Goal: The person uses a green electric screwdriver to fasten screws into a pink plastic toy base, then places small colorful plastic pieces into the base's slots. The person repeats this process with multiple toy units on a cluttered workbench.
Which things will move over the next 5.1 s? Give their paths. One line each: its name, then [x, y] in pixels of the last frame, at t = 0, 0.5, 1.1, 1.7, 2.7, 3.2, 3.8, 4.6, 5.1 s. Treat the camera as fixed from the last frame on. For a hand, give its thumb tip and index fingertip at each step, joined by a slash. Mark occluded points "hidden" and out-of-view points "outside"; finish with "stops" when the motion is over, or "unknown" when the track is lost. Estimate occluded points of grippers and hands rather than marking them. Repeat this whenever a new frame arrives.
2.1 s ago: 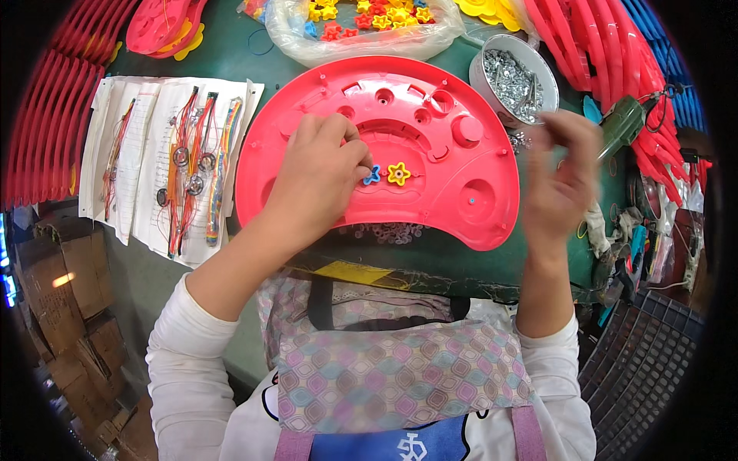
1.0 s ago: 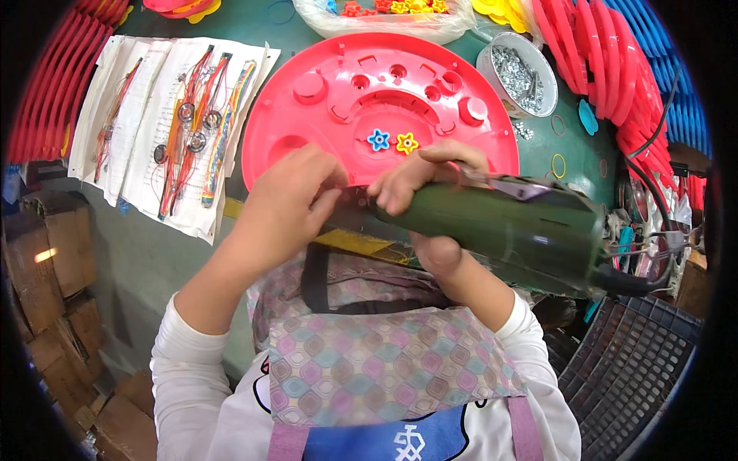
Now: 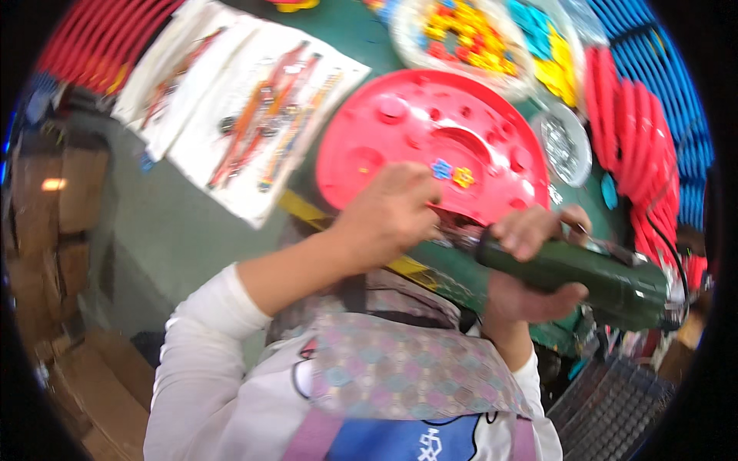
green electric screwdriver: [577, 274] [561, 267] [574, 235] [555, 208] [564, 204] [584, 239] [589, 245] [615, 247] [623, 228]
orange circuit board with wires and speaker: hidden hidden hidden hidden outside [329, 158] [314, 139] [439, 136] [453, 172]
white paper sheet: [181, 75] [181, 75] [184, 73] [238, 84] [228, 94] stops
left hand: [426, 231]/[425, 223] [413, 237]/[413, 221] [185, 102]/[177, 96] [230, 127]/[229, 118] [159, 34]/[160, 24] [325, 168]/[325, 154] [277, 139]/[274, 124] [428, 167]/[437, 143] [437, 178]/[442, 162]
right hand: [585, 309]/[564, 201] [581, 323]/[551, 186] [577, 258]/[544, 157] [568, 229]/[527, 138] [582, 227]/[537, 146] [595, 254]/[557, 175] [600, 265]/[566, 180] [630, 275]/[590, 177] [643, 263]/[606, 159]

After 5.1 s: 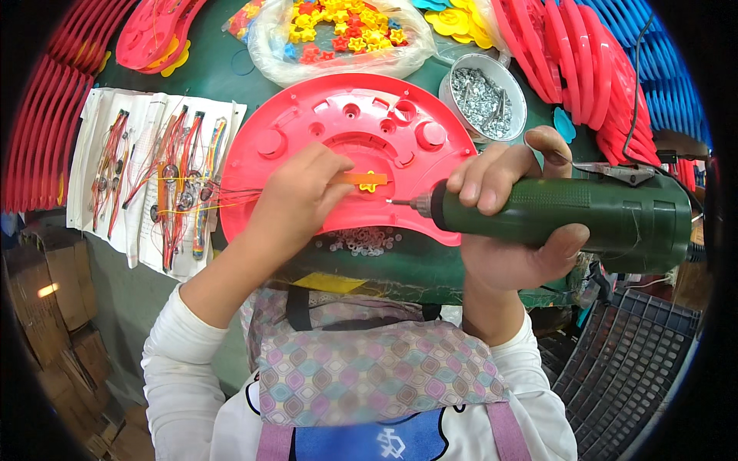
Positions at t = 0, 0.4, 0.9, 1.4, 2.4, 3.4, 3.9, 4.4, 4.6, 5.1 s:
green electric screwdriver: [559, 214] [511, 188] [474, 178] [490, 188] [530, 269] [542, 216] [512, 181] [467, 179] [434, 151] [437, 146]
orange circuit board with wires and speaker: [360, 179] [360, 182] [356, 187] [360, 182] [371, 181] [378, 184] [379, 183] [339, 185] [332, 183] [333, 182]
left hand: [347, 190]/[344, 173] [349, 192]/[348, 178] [350, 189]/[349, 181] [355, 184]/[351, 174] [377, 243]/[382, 227] [375, 191]/[371, 184] [374, 190]/[365, 184] [335, 188]/[325, 178] [321, 184]/[319, 172] [325, 194]/[324, 172]
right hand: [605, 248]/[524, 113] [485, 200]/[444, 105] [387, 209]/[389, 115] [494, 226]/[428, 90] [573, 328]/[526, 193] [544, 255]/[482, 121] [447, 218]/[428, 120] [443, 221]/[377, 97] [345, 215]/[336, 107] [361, 199]/[339, 97]

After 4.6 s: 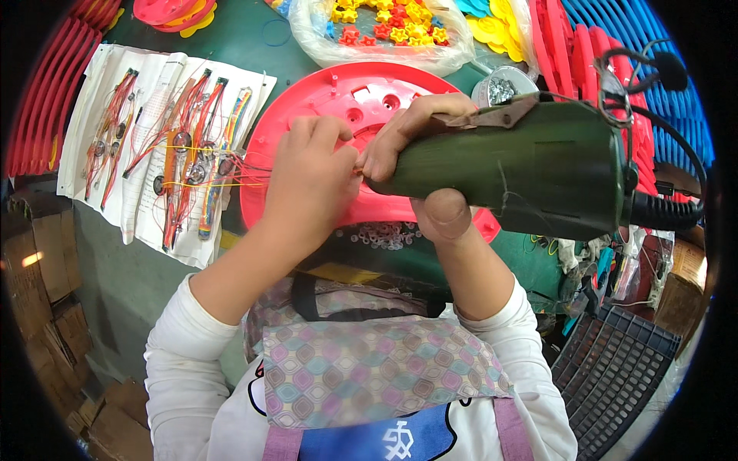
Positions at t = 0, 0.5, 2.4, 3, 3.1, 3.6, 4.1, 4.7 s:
green electric screwdriver: [507, 165] [512, 161] [610, 238] [600, 246] [602, 248] [583, 235] [577, 229] [559, 244]
orange circuit board with wires and speaker: [359, 172] [359, 171] [396, 177] stops
left hand: [347, 171]/[348, 159] [349, 182]/[353, 160] [479, 204]/[488, 186] [460, 211]/[470, 200] [460, 213]/[467, 201] [445, 195]/[446, 186] [441, 209]/[437, 198] [386, 212]/[382, 197]
right hand: [433, 216]/[398, 98] [453, 202]/[402, 88] [632, 268]/[616, 190] [620, 281]/[605, 196] [619, 289]/[608, 200] [581, 246]/[555, 178] [552, 240]/[529, 168] [584, 281]/[517, 134]

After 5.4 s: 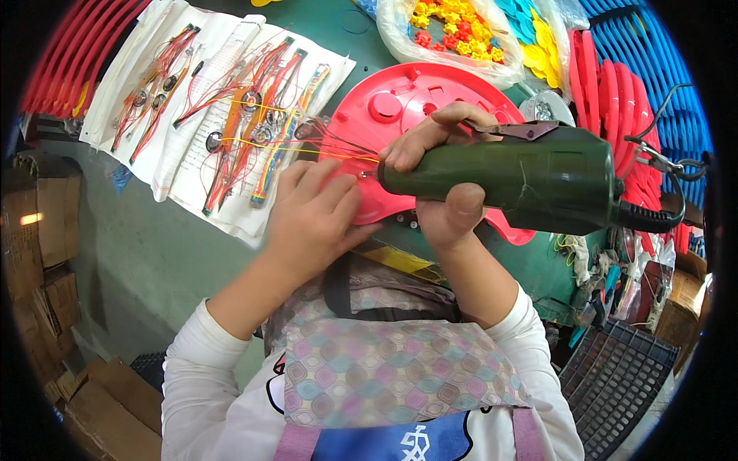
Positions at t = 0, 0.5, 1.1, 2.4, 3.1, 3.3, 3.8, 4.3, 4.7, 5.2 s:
green electric screwdriver: [502, 175] [474, 173] [430, 125] [428, 145] [500, 149] [517, 152] [532, 180] [530, 175] [529, 177] [581, 187]
orange circuit board with wires and speaker: hidden hidden [361, 156] [372, 171] [452, 165] [451, 167] [454, 169] [447, 170] [464, 171] [438, 171]
left hand: [368, 224]/[353, 194] [370, 225]/[356, 194] [309, 112]/[306, 105] [298, 130]/[293, 105] [393, 127]/[388, 115] [401, 134]/[403, 120] [456, 136]/[471, 134] [405, 173]/[430, 169] [476, 131]/[485, 117] [482, 125]/[489, 115]
right hand: [468, 197]/[435, 101] [410, 196]/[386, 102] [394, 157]/[367, 120] [398, 176]/[370, 146] [490, 163]/[442, 134] [514, 157]/[469, 124] [532, 222]/[470, 165] [530, 212]/[472, 152] [536, 212]/[475, 157] [589, 190]/[548, 155]

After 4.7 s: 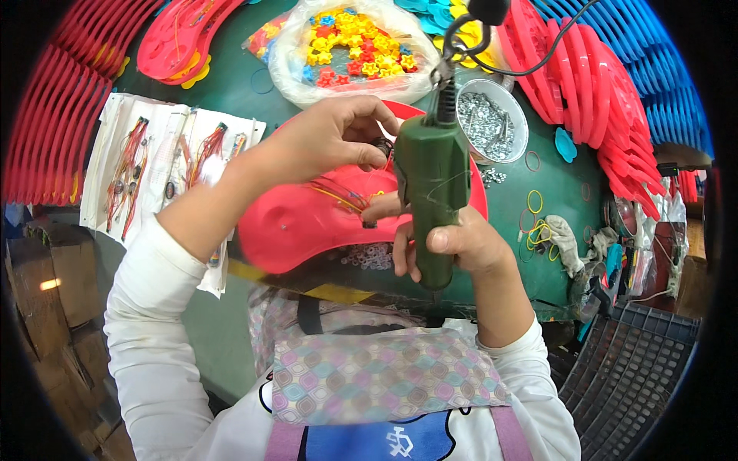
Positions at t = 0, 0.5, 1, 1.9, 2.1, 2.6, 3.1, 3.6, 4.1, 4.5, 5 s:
green electric screwdriver: [434, 194] [521, 181] [569, 181] [595, 205] [595, 199] [583, 163] [594, 174] [570, 168] [554, 154] [544, 127] [550, 141]
orange circuit board with wires and speaker: [371, 203] [364, 204] [362, 206] hidden hidden [360, 216] [360, 216] [365, 213] [365, 218] [365, 221] [372, 216]
left hand: [379, 158]/[390, 139] [405, 142]/[411, 129] [402, 142]/[408, 131] [461, 173]/[470, 159] [459, 172]/[467, 159] [459, 148]/[467, 138] [455, 144]/[461, 134] [416, 155]/[421, 142] [403, 152]/[402, 145] [405, 155]/[405, 145] [405, 152]/[409, 135]
right hand: [432, 236]/[380, 186] [527, 184]/[480, 154] [595, 169]/[519, 141] [631, 248]/[604, 156] [626, 242]/[599, 150] [611, 184]/[561, 111] [635, 224]/[598, 119] [616, 234]/[559, 98] [592, 180]/[527, 92] [558, 141]/[486, 88] [596, 193]/[510, 67]

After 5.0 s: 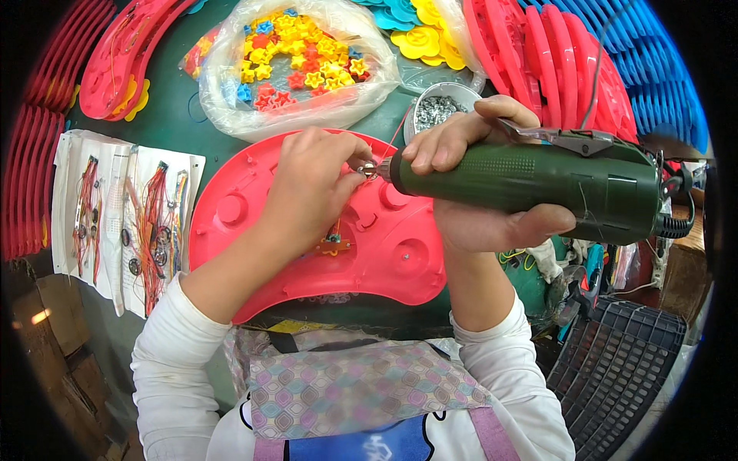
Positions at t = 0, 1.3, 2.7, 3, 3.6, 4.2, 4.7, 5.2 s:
green electric screwdriver: [528, 184] [489, 150] [533, 209] stops
left hand: [357, 177]/[361, 158] [343, 176]/[341, 166] [311, 196]/[309, 186] [292, 200]/[285, 193] [287, 212]/[282, 206] [277, 204]/[270, 198] [282, 195]/[276, 188] [289, 195]/[289, 177]
right hand: [579, 250]/[482, 84] [533, 218]/[402, 86] [365, 155]/[347, 149] [361, 161]/[348, 154] [364, 184]/[359, 175] [362, 178]/[353, 167] [367, 156]/[349, 148] [330, 164]/[321, 154]

